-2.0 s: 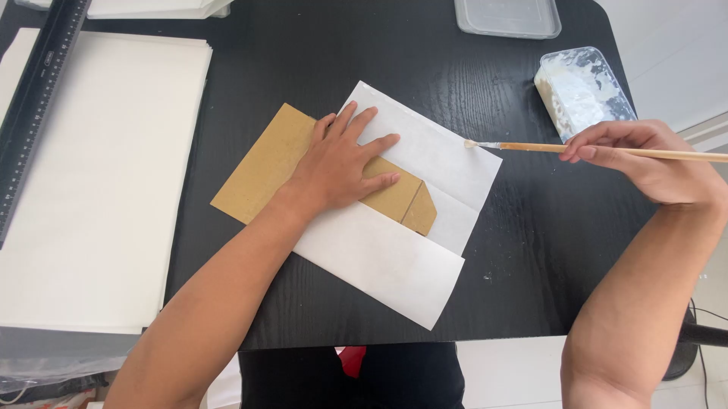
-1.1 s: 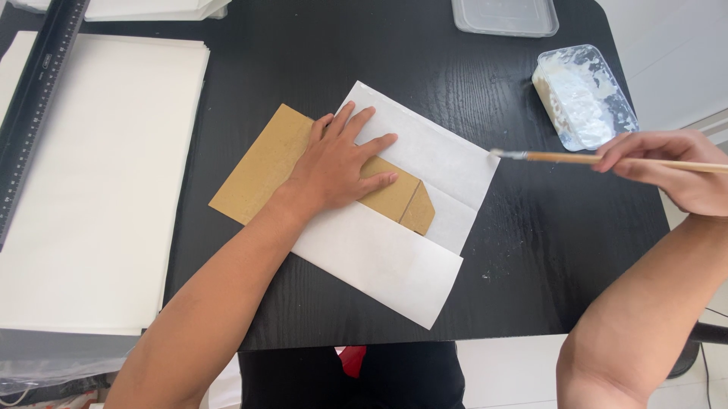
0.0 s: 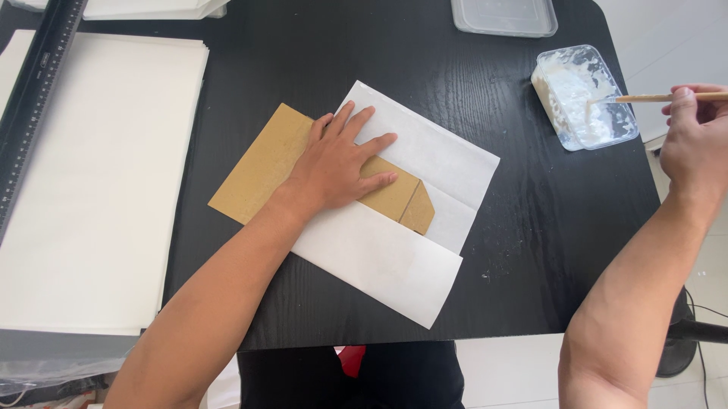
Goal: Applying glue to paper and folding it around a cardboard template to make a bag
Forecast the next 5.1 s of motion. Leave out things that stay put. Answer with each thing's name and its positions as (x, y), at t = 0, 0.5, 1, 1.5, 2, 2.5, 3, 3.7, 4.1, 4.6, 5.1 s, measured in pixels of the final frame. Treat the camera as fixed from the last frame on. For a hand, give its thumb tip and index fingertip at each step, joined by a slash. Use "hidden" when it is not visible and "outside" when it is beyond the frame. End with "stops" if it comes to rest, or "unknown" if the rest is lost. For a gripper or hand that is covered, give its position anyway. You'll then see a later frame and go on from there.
long wooden glue brush: (701, 97) (696, 96) (624, 106) (606, 109) (609, 112) (614, 118) (690, 97) (659, 75) (514, 92) (502, 98) (522, 97)
right hand: (687, 88)/(680, 89) (674, 90)/(673, 90) (636, 88)/(619, 100) (593, 109)/(576, 125) (590, 113)/(575, 128) (598, 119)/(584, 128) (704, 87)/(691, 91) (673, 69)/(667, 72) (478, 84)/(474, 85) (461, 90)/(458, 92) (479, 92)/(474, 94)

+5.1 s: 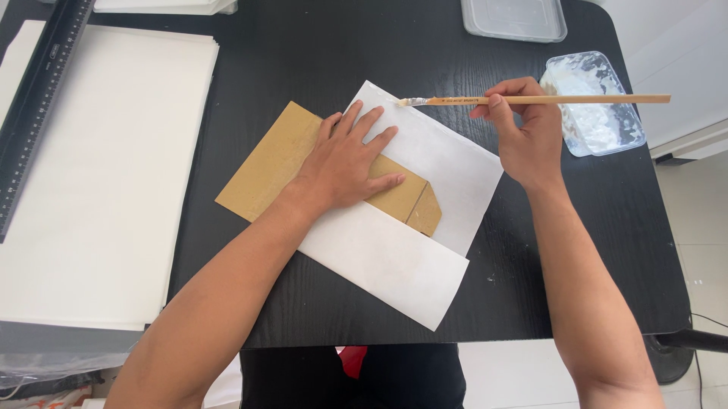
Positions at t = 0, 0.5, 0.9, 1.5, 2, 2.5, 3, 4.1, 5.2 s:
long wooden glue brush: (535, 100) (550, 103) (564, 105) (580, 114) (592, 124) (595, 132) (606, 140) (632, 165) (560, 38)
right hand: (491, 93)/(486, 95) (505, 98)/(499, 100) (517, 102)/(510, 105) (534, 114)/(525, 115) (540, 128)/(529, 127) (546, 128)/(529, 128) (557, 139)/(540, 138) (600, 172)/(582, 171) (499, 42)/(505, 45)

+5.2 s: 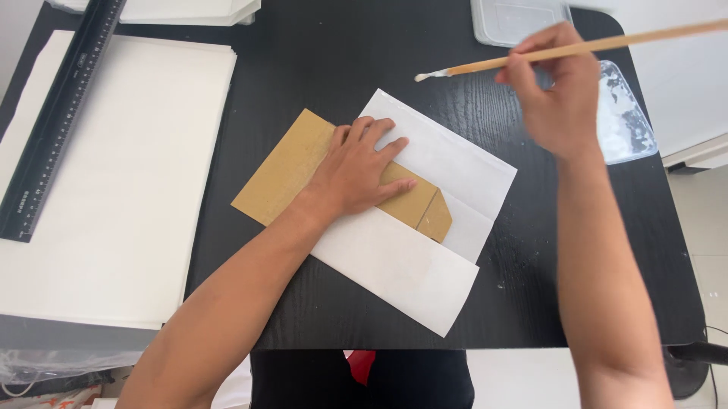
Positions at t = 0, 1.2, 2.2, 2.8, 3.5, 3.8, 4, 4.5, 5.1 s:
long wooden glue brush: (572, 49) (515, 56) (514, 57) (516, 59) (529, 53) (526, 53) (512, 63) (507, 67) (535, 51)
left hand: (412, 181)/(403, 145) (415, 180)/(397, 128) stops
right hand: (512, 52)/(518, 55) (458, 69)/(456, 76) (460, 76)/(455, 79) (461, 66)/(454, 68) (470, 65)/(461, 68) (470, 79)/(462, 82) (459, 70)/(450, 72) (456, 84)/(449, 87) (475, 69)/(465, 71)

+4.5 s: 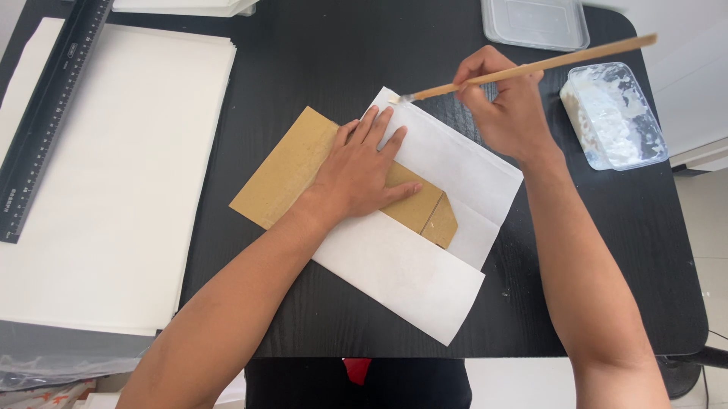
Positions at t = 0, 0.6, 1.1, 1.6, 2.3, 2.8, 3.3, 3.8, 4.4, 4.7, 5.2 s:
long wooden glue brush: (522, 69) (553, 54) (530, 68) (537, 61) (532, 59) (697, 65) (692, 62) (599, 54) (531, 58) (531, 60) (537, 65)
right hand: (468, 86)/(460, 89) (489, 71)/(478, 72) (474, 75)/(462, 77) (480, 85)/(470, 88) (505, 78)/(493, 82) (699, 49)/(701, 50) (681, 58)/(673, 68) (595, 45)/(592, 52) (496, 64)/(505, 74) (499, 66)/(503, 80) (511, 76)/(506, 104)

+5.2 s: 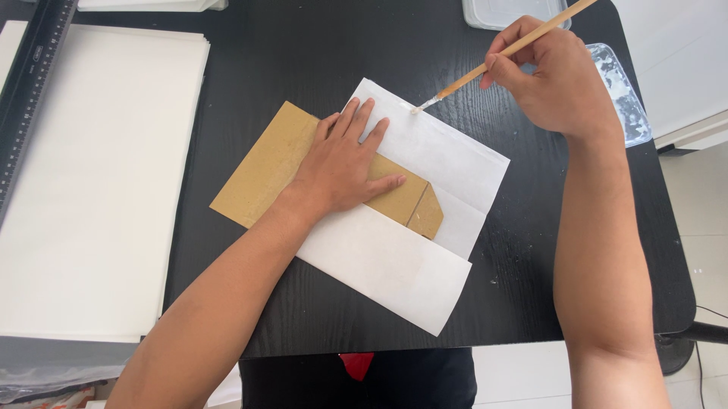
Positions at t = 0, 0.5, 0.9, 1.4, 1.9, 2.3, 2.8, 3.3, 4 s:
long wooden glue brush: (514, 48) (514, 44) (505, 44) (515, 39) (498, 47) (504, 48) (514, 47) (516, 47) (548, 55)
right hand: (489, 60)/(485, 89) (495, 50)/(492, 53) (455, 62)/(460, 64) (464, 50)/(465, 54) (475, 67)/(467, 68) (495, 64)/(481, 72) (508, 61)/(496, 68) (509, 52)/(495, 60) (551, 59)/(539, 62)

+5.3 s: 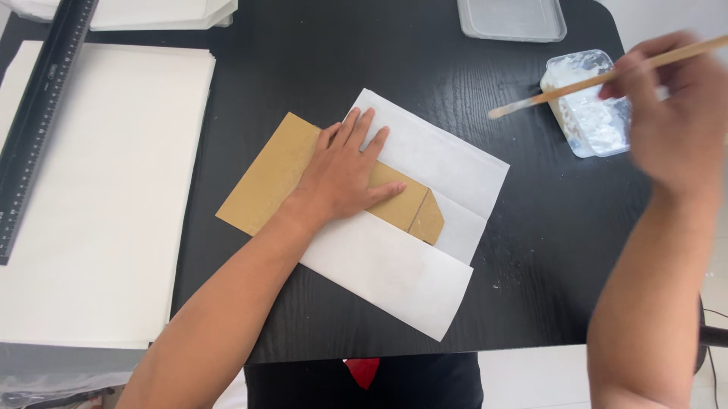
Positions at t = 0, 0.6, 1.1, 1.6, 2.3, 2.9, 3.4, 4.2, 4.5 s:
long wooden glue brush: (620, 73) (586, 100) (589, 104) (596, 109) (614, 132) (702, 120) (645, 132) (625, 137) (640, 132)
right hand: (639, 49)/(635, 60) (545, 98)/(544, 110) (543, 107)/(541, 118) (558, 115)/(553, 130) (583, 139)/(573, 139) (687, 112)/(684, 117) (656, 119)/(646, 123) (606, 139)/(597, 148) (631, 119)/(616, 123)

